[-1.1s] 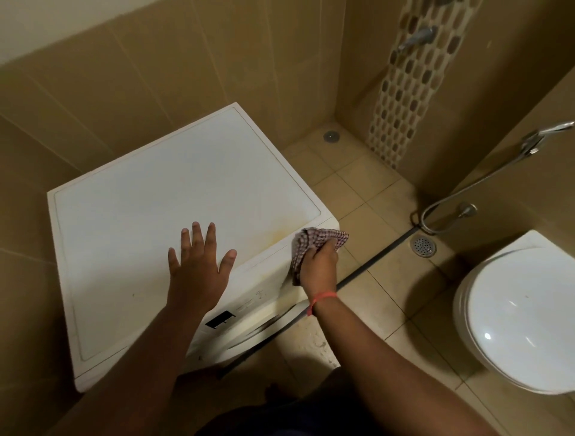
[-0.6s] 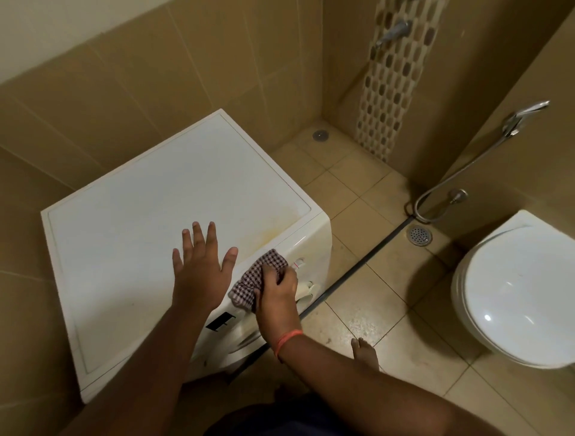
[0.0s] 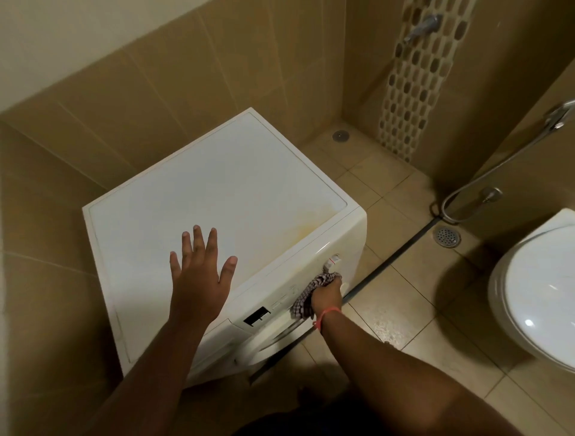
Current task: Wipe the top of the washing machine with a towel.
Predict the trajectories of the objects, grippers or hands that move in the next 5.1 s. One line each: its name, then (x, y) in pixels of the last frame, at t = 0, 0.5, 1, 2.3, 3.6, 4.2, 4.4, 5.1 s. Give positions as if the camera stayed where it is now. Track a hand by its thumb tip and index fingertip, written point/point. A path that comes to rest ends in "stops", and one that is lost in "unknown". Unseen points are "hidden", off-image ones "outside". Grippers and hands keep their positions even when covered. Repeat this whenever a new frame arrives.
checkered towel: (310, 293) (316, 291) (357, 239) (286, 278) (260, 257) outside outside hidden
left hand: (231, 255)/(211, 232) (240, 256)/(219, 230) (247, 252)/(222, 234) (263, 254)/(270, 262) (218, 254)/(213, 240) (556, 199)/(520, 149) outside outside
right hand: (321, 286)/(327, 273) (328, 285)/(329, 276) (363, 236)/(369, 225) (281, 256)/(269, 238) (287, 234)/(267, 219) outside outside unknown

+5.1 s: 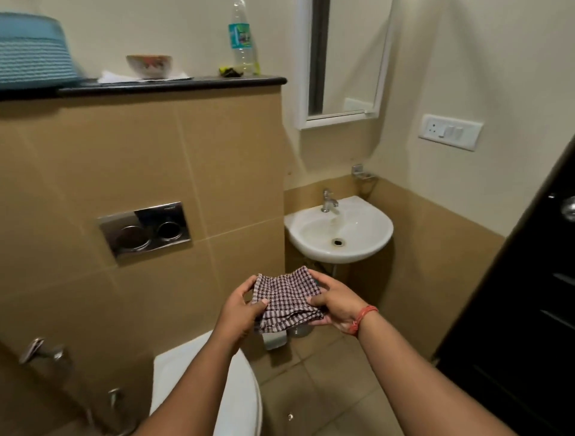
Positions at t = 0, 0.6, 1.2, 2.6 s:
checkered towel: (287, 299) (370, 226) (375, 183) (366, 169)
left hand: (265, 305)/(258, 277) (356, 225)/(350, 211) (363, 186)/(359, 175) (360, 172)/(347, 166)
right hand: (310, 305)/(303, 273) (384, 229)/(380, 214) (387, 183)/(386, 174) (378, 172)/(372, 163)

